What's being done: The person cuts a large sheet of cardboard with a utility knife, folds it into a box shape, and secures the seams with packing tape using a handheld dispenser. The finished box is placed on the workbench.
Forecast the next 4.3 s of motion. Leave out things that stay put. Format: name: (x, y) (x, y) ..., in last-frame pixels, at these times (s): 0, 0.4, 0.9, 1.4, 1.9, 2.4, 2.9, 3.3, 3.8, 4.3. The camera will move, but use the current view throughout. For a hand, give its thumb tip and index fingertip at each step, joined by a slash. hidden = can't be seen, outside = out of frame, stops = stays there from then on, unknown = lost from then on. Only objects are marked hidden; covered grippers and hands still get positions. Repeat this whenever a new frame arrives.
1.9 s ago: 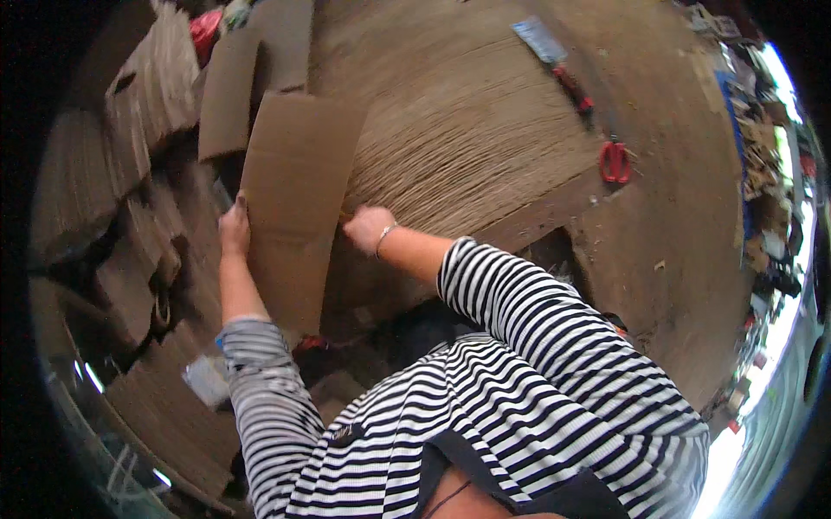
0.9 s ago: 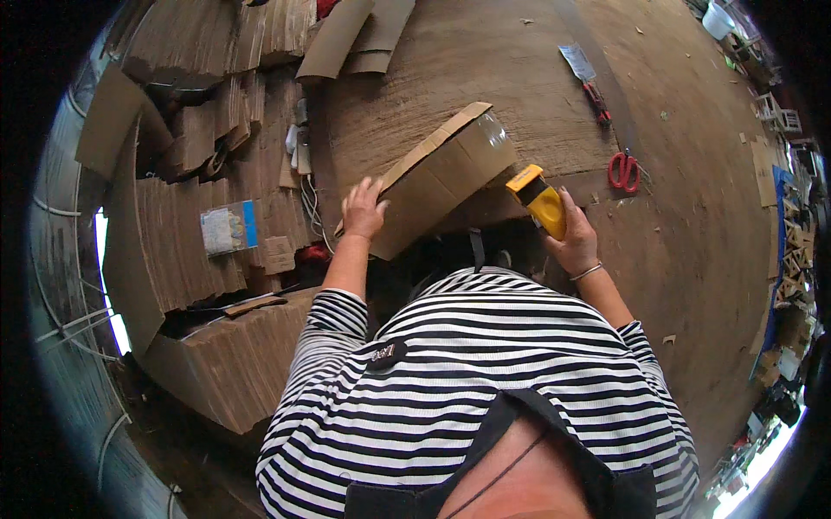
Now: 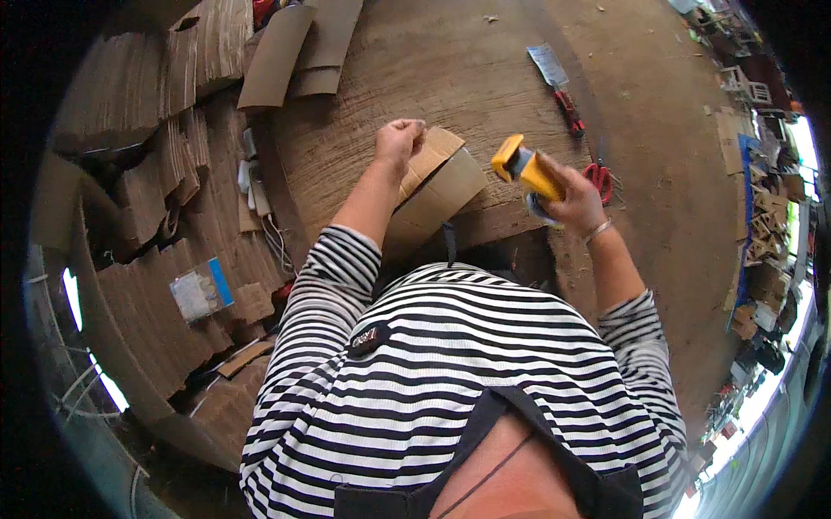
brown cardboard box: (428, 188) (428, 188) (418, 187) (425, 185) (419, 195) (410, 195) (425, 180) (413, 195) (427, 186) (435, 188)
yellow tape dispenser with tape roll: (531, 175) (494, 134) (487, 163) (518, 205) (490, 256) (494, 251) (512, 177) (481, 136) (478, 150) (523, 216)
left hand: (419, 120)/(421, 123) (391, 125)/(389, 130) (457, 180)/(443, 138) (450, 174)/(443, 142) (460, 168)/(446, 138) (479, 207)/(484, 200) (474, 158)/(476, 160) (380, 164)/(379, 168) (449, 177)/(430, 142) (458, 160)/(451, 148)
right hand: (535, 197)/(540, 154) (509, 146)/(491, 117) (500, 172)/(484, 146) (525, 220)/(517, 192) (497, 270)/(493, 238) (496, 262)/(493, 235) (533, 205)/(526, 161) (493, 146)/(469, 119) (490, 159)/(470, 132) (537, 234)/(525, 201)

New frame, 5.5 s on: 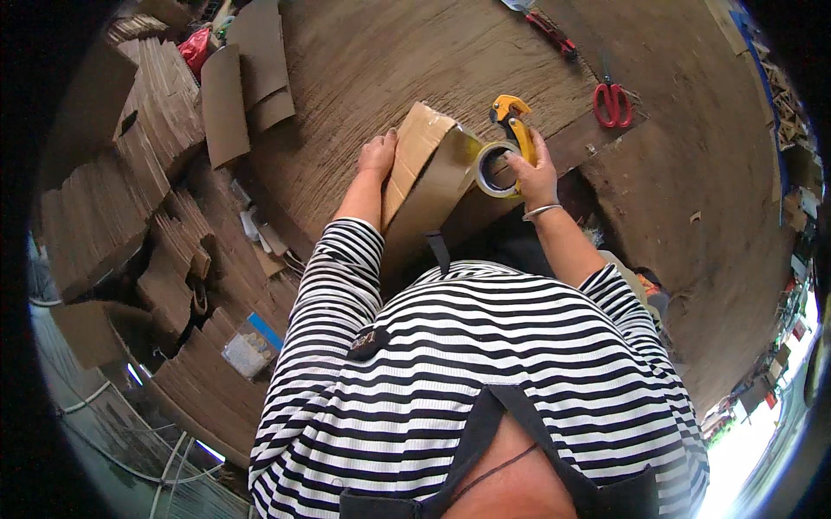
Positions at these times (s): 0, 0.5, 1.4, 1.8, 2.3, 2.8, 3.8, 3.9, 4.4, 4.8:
brown cardboard box: (422, 175) (429, 166) (424, 170) (425, 166) (438, 146) (445, 153) (419, 169) stops
yellow tape dispenser with tape roll: (510, 143) (535, 116) (483, 80) (476, 95) (481, 102) (562, 170) (551, 180) (542, 157) (475, 67) (451, 83)
left hand: (392, 129)/(385, 139) (408, 160)/(391, 147) (363, 113)/(363, 119) (384, 153)/(357, 147) (455, 130)/(428, 98) (451, 121)/(430, 96) (478, 194)/(477, 194) (478, 166)/(492, 170) (363, 122)/(366, 124) (378, 179)/(352, 180)
right hand: (506, 153)/(528, 128) (529, 135)/(551, 99) (502, 88)/(473, 60) (495, 100)/(466, 79) (497, 108)/(469, 85) (575, 185)/(557, 150) (556, 200)/(547, 163) (564, 187)/(549, 137) (498, 75)/(459, 46) (468, 82)/(433, 73)

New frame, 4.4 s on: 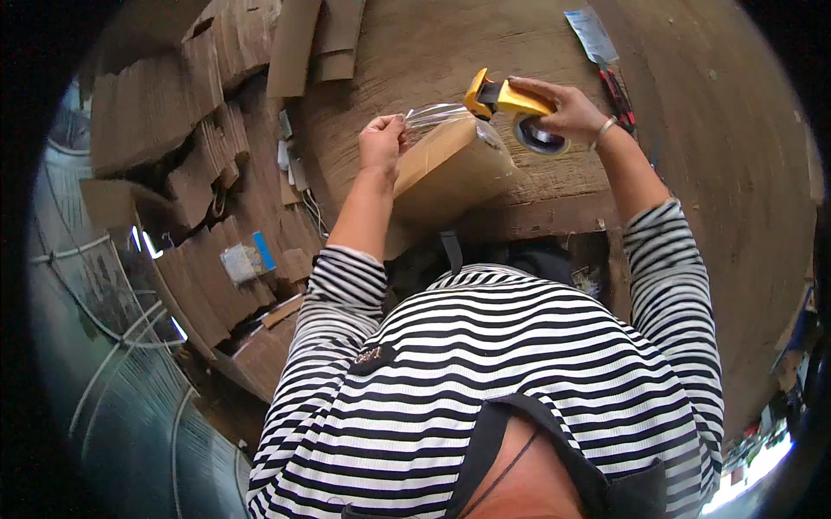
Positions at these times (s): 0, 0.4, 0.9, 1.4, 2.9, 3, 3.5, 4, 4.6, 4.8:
yellow tape dispenser with tape roll: (517, 106) (497, 107) (497, 111) (569, 214) (562, 190) (560, 185) (578, 165) (531, 163) (535, 133) (535, 133)
left hand: (400, 116)/(403, 118) (402, 164)/(381, 155) (477, 167)/(454, 123) (473, 155)/(461, 124) (448, 133)/(443, 137) (441, 143)/(430, 136) (446, 174)/(441, 156) (451, 130)/(457, 135) (421, 142)/(396, 134) (457, 152)/(445, 133)
right hand: (536, 123)/(510, 81) (512, 113)/(485, 91) (507, 121)/(484, 94) (579, 234)/(571, 195) (551, 205)/(579, 192) (549, 199)/(576, 183) (569, 194)/(601, 162) (563, 193)/(547, 145) (554, 148)/(535, 111) (550, 148)/(533, 114)

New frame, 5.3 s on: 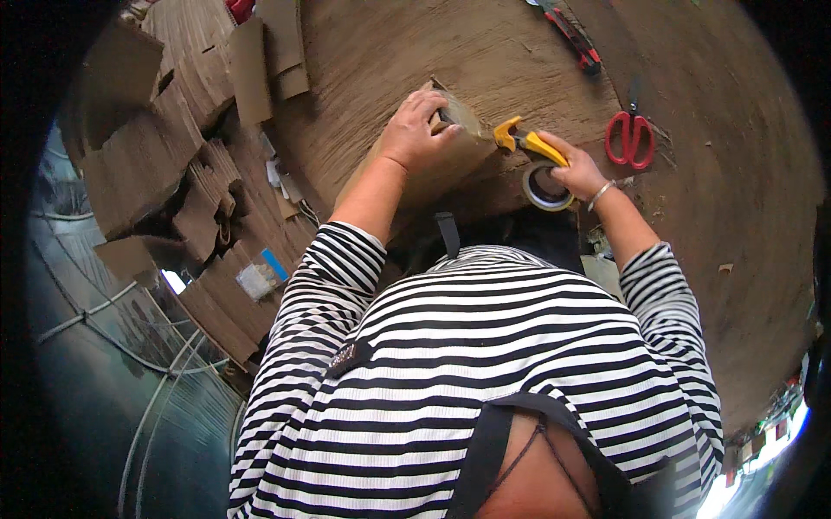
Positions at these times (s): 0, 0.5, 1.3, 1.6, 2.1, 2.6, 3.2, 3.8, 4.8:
brown cardboard box: (422, 158) (425, 160) (377, 187) (377, 187) (421, 163) (412, 158) (429, 160) (400, 165) (393, 177)
yellow tape dispenser with tape roll: (538, 154) (524, 228) (533, 196) (497, 178) (485, 82) (482, 95) (553, 210) (505, 212) (529, 127)
left hand: (455, 127)/(443, 103) (463, 121)/(449, 100) (482, 173)/(492, 174) (442, 150)/(454, 153) (406, 142)/(397, 147) (426, 154)/(406, 123) (454, 121)/(447, 107) (449, 128)/(432, 92) (367, 135)/(355, 132)
right hand: (553, 173)/(538, 137) (540, 246)/(531, 209) (548, 229)/(545, 181) (534, 201)/(506, 163) (514, 90)/(474, 64) (506, 105)/(472, 75) (571, 229)/(557, 186) (512, 227)/(505, 194) (527, 145)/(552, 111)

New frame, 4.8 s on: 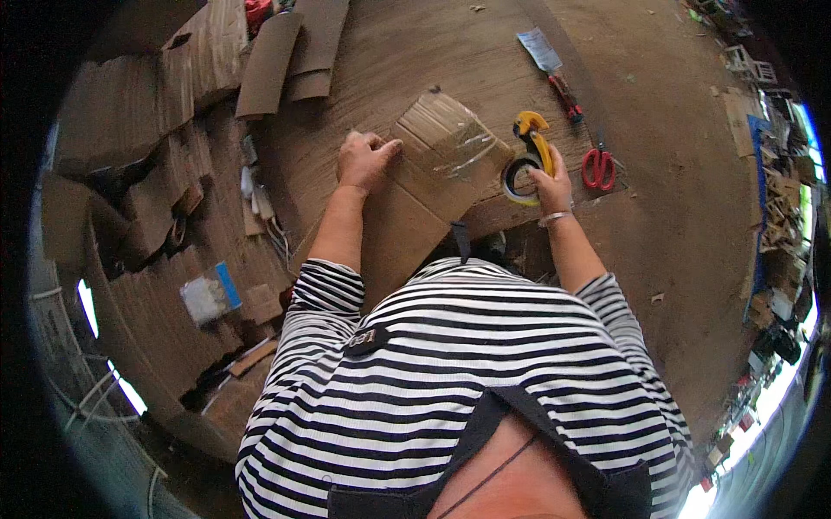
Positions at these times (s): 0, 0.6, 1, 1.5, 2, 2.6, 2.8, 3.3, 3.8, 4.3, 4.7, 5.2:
brown cardboard box: (413, 184) (411, 195) (411, 195) (411, 195) (423, 177) (439, 191) (434, 203) (446, 207) (438, 182) (379, 137) (352, 138) (330, 124)
yellow tape dispenser with tape roll: (531, 154) (505, 211) (487, 211) (476, 188) (486, 198) (499, 204) (478, 187) (503, 203) (470, 188) (443, 167) (399, 137) (432, 162)
left hand: (393, 141)/(376, 140) (448, 190)/(463, 196) (444, 178)/(449, 182) (391, 115)/(391, 119) (418, 136)/(415, 138) (439, 144)/(431, 130) (441, 174)/(441, 150) (424, 174)/(430, 151) (421, 123)/(400, 136) (357, 86)/(346, 100) (380, 98)/(353, 111) (310, 66)/(302, 83)
right hand: (531, 167)/(548, 144) (523, 239)/(527, 197) (510, 244)/(496, 195) (499, 223)/(481, 169) (507, 226)/(492, 181) (517, 225)/(502, 191) (499, 210)/(483, 174) (523, 229)/(508, 189) (491, 217)/(477, 178) (460, 189)/(446, 156) (420, 159)/(398, 126) (450, 187)/(433, 149)

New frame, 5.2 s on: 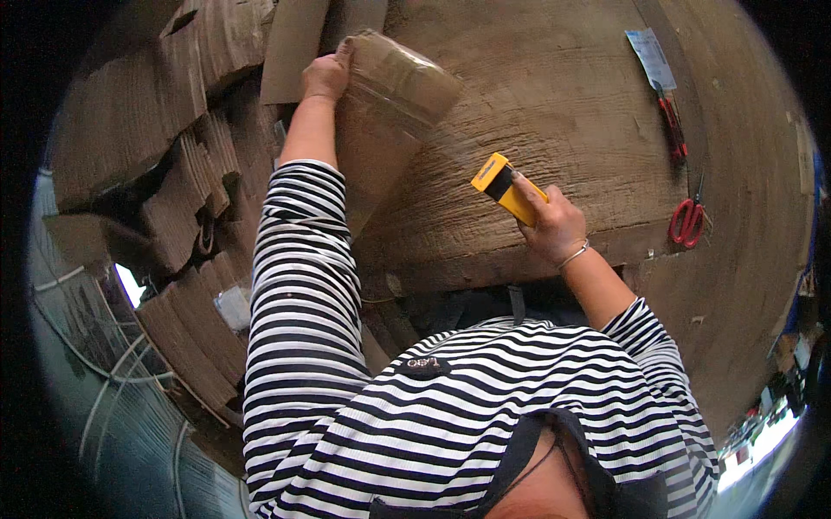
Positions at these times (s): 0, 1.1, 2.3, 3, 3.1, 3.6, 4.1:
brown cardboard box: (379, 127) (483, 245) (542, 135) (517, 215) (527, 214) stops
yellow tape dispenser with tape roll: (509, 189) (632, 209) (681, 261) (621, 268) (593, 273) (600, 283) (624, 284)
left hand: (351, 42)/(342, 60) (439, 253)/(407, 219) (488, 152)/(480, 105) (500, 231)/(493, 211) (532, 222)/(546, 224) (526, 173)/(531, 178) (561, 180)/(561, 180)
right hand: (526, 220)/(513, 177) (624, 224)/(653, 191) (668, 277)/(703, 248) (613, 292)/(649, 265) (599, 297)/(619, 273) (609, 320)/(619, 279) (625, 316)/(647, 277)

